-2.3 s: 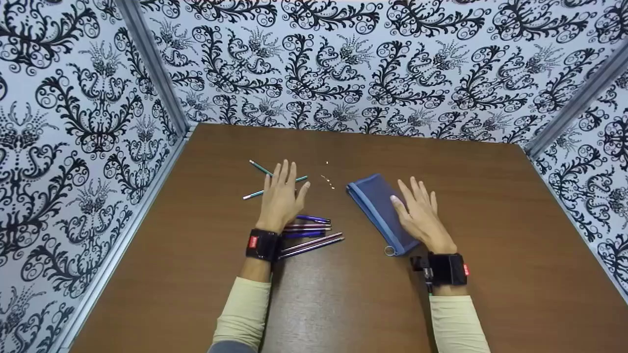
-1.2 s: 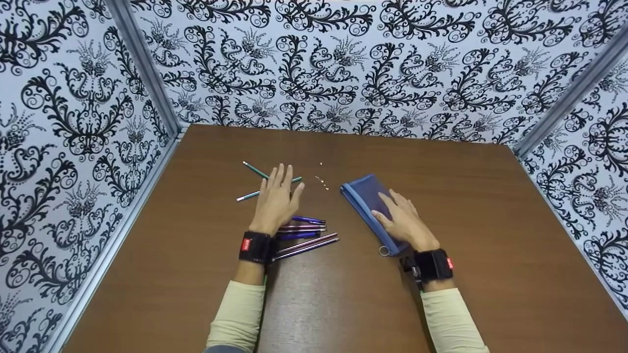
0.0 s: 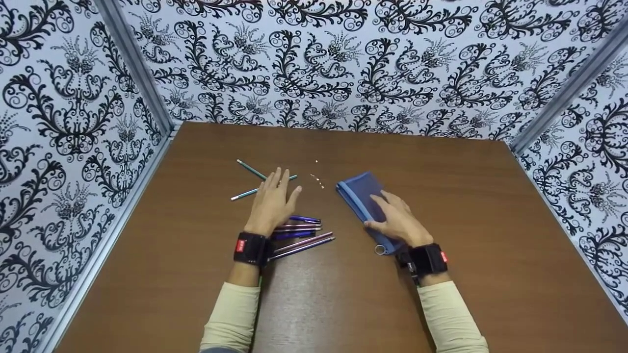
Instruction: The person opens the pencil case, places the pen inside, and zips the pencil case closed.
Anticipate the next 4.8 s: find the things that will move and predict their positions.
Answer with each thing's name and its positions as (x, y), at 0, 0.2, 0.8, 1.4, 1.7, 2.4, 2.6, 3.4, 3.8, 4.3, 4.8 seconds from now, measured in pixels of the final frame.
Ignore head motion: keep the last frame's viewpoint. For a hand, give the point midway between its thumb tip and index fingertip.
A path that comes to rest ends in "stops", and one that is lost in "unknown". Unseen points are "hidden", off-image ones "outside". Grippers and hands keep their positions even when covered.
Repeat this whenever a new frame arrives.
right hand: (370, 212) (370, 213) (375, 214) (379, 219) (381, 217) (382, 215) (383, 215) (380, 213) (378, 215) (373, 209) (377, 202)

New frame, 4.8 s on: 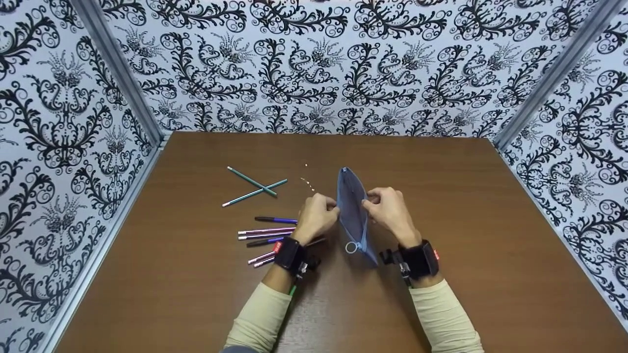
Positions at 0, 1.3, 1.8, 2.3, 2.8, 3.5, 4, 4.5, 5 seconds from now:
left hand: (341, 213) (334, 209) (335, 209) (335, 210) (332, 208) (299, 206) (290, 208) (291, 218) (290, 224)

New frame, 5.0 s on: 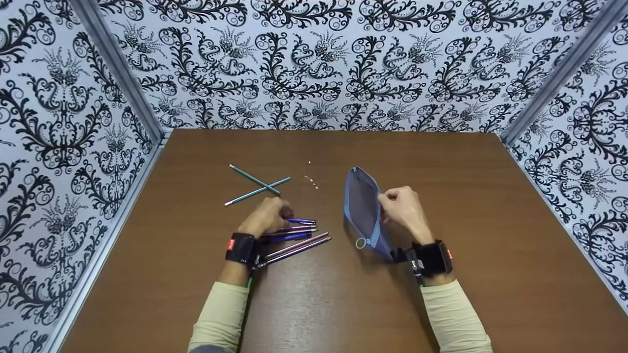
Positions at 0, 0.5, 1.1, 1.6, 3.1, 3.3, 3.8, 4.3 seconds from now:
blue pen with black cap: (290, 221) (288, 219) (287, 217) (286, 218) (290, 208) stops

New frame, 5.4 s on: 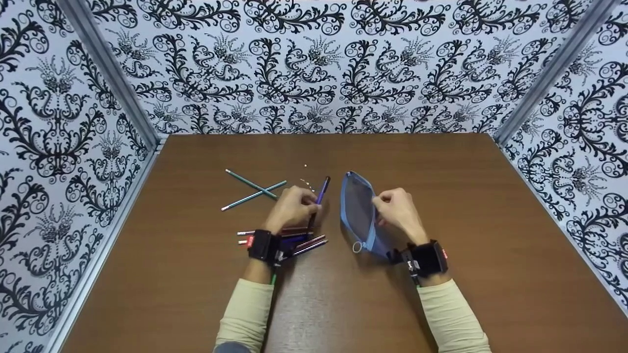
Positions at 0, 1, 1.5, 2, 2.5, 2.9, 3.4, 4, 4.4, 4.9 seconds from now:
blue pen with black cap: (318, 204) (338, 204) (342, 204) (346, 206) (351, 207) (350, 208) (350, 209) (351, 210) (362, 216) hidden
left hand: (322, 209) (342, 211) (346, 212) (351, 213) (356, 213) (355, 213) (355, 214) (356, 215) (357, 216) (352, 212)

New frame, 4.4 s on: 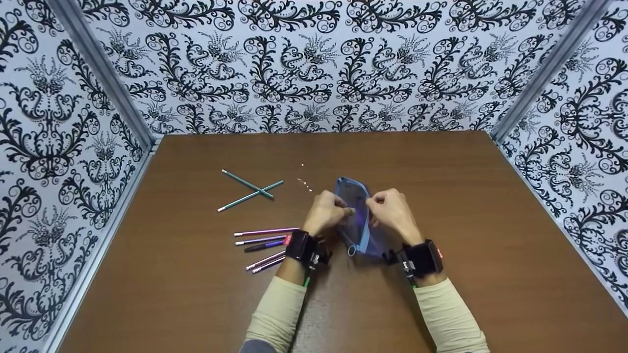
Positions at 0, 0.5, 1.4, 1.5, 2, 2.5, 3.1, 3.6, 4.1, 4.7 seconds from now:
left hand: (355, 215) (350, 211) (316, 207) (313, 207) (297, 202) (278, 196) (272, 198) (273, 200) (269, 204) (271, 206)

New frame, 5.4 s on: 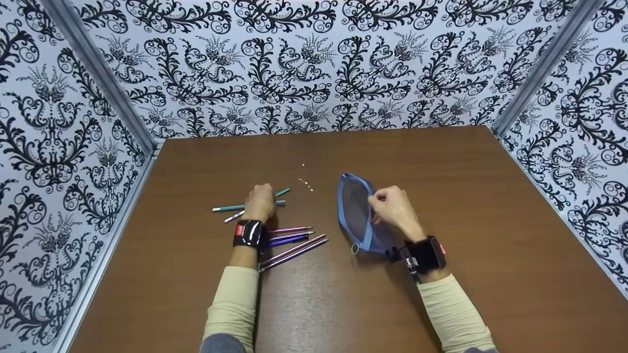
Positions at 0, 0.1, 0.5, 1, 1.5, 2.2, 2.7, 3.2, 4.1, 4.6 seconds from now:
teal pencil: (248, 206) (249, 206) (252, 213) (255, 213) (269, 207) (283, 191) (288, 189) (289, 188) (291, 187) (300, 188)
left hand: (272, 204) (272, 205) (274, 206) (278, 205) (284, 196) (297, 180) (295, 173) (293, 179) (295, 188) (304, 189)

